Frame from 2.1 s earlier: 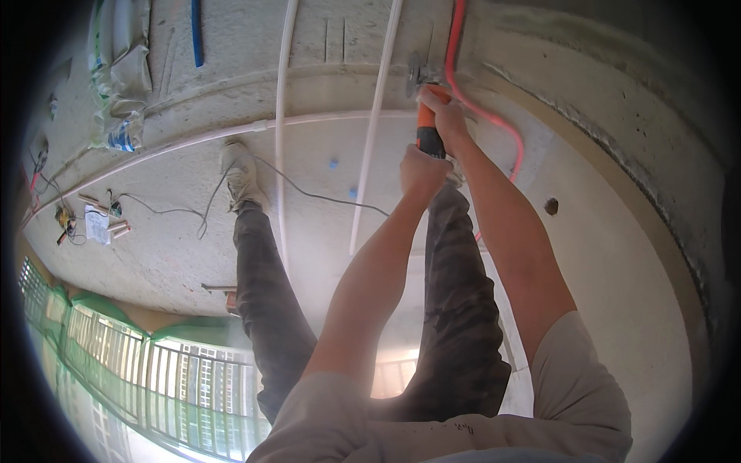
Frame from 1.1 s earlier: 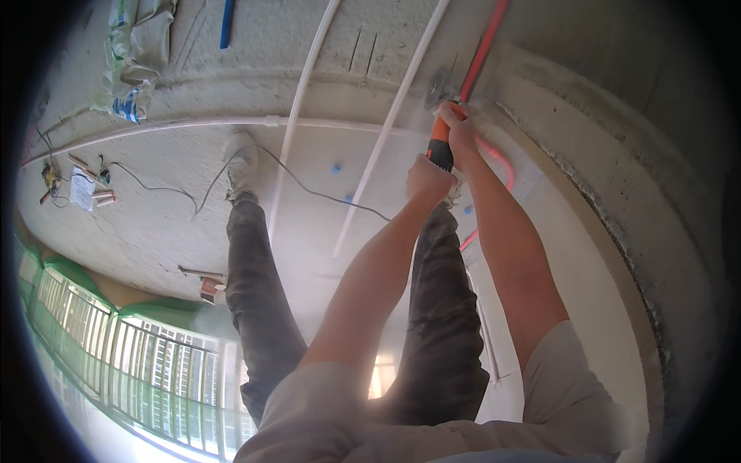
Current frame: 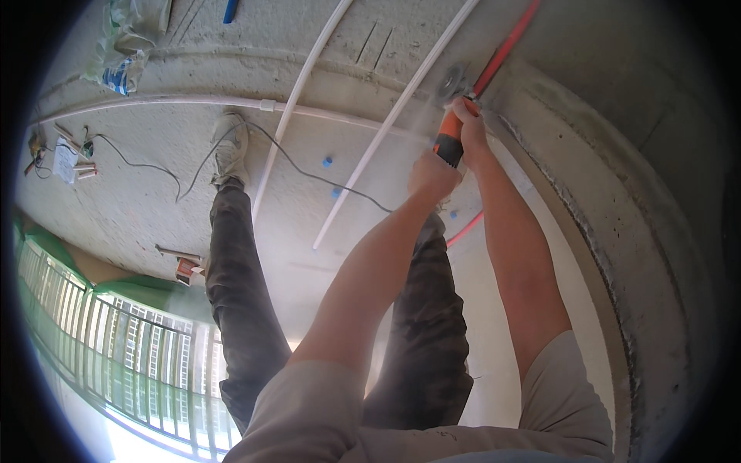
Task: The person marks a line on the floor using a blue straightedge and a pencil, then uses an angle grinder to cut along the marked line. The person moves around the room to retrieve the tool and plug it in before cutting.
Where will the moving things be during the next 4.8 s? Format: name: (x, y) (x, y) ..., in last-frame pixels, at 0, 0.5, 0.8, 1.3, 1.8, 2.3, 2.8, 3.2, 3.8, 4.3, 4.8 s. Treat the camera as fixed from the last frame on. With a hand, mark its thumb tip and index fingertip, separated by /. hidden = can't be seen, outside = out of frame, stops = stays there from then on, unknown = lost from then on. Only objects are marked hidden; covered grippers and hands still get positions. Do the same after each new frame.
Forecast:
orange and black angle grinder: (452, 126) (458, 117) (451, 127) (459, 116) (452, 125) (449, 132) (445, 138) (442, 140) (443, 137) (451, 124) (449, 128)
left hand: (451, 177)/(435, 163) (461, 167)/(444, 149) (456, 178)/(438, 162) (464, 167)/(448, 153) (458, 179)/(438, 163) (456, 184)/(435, 167) (451, 190)/(430, 174) (446, 190)/(428, 175) (444, 187)/(428, 173) (449, 173)/(433, 159) (452, 180)/(436, 164)
right hand: (457, 97)/(451, 102) (464, 88)/(460, 91) (455, 98)/(451, 101) (463, 85)/(459, 90) (457, 98)/(452, 102) (453, 105)/(449, 109) (449, 110)/(444, 114) (447, 112)/(442, 115) (446, 109)/(441, 112) (456, 97)/(453, 102) (452, 101)/(447, 106)

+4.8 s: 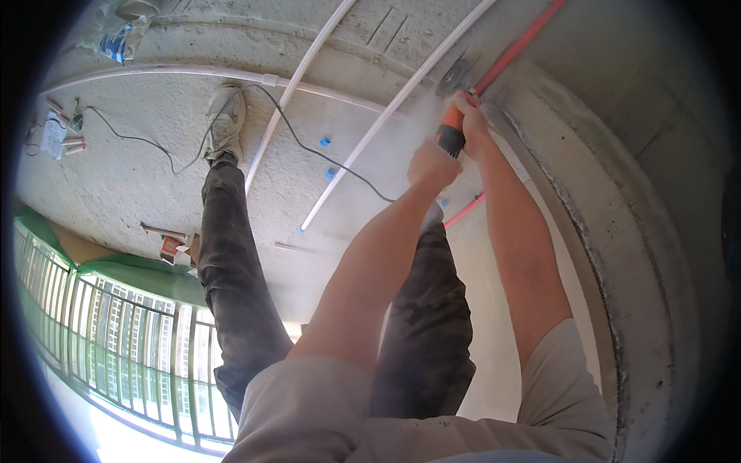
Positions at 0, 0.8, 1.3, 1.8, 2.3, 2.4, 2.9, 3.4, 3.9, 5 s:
orange and black angle grinder: (453, 118) (450, 174) (45, 147) hidden hidden hidden (40, 266) (55, 307) (46, 291) (35, 209)
black grinder power cord: (313, 152) (313, 152) (179, 202) (106, 236) (51, 339) (53, 347) (37, 202) (39, 303) stops
left hand: (452, 169)/(436, 152) (418, 271)/(414, 202) (108, 271)/(108, 264) (64, 260)/(70, 259) unknown
right hand: (457, 91)/(451, 96) (479, 126)/(454, 133) unknown

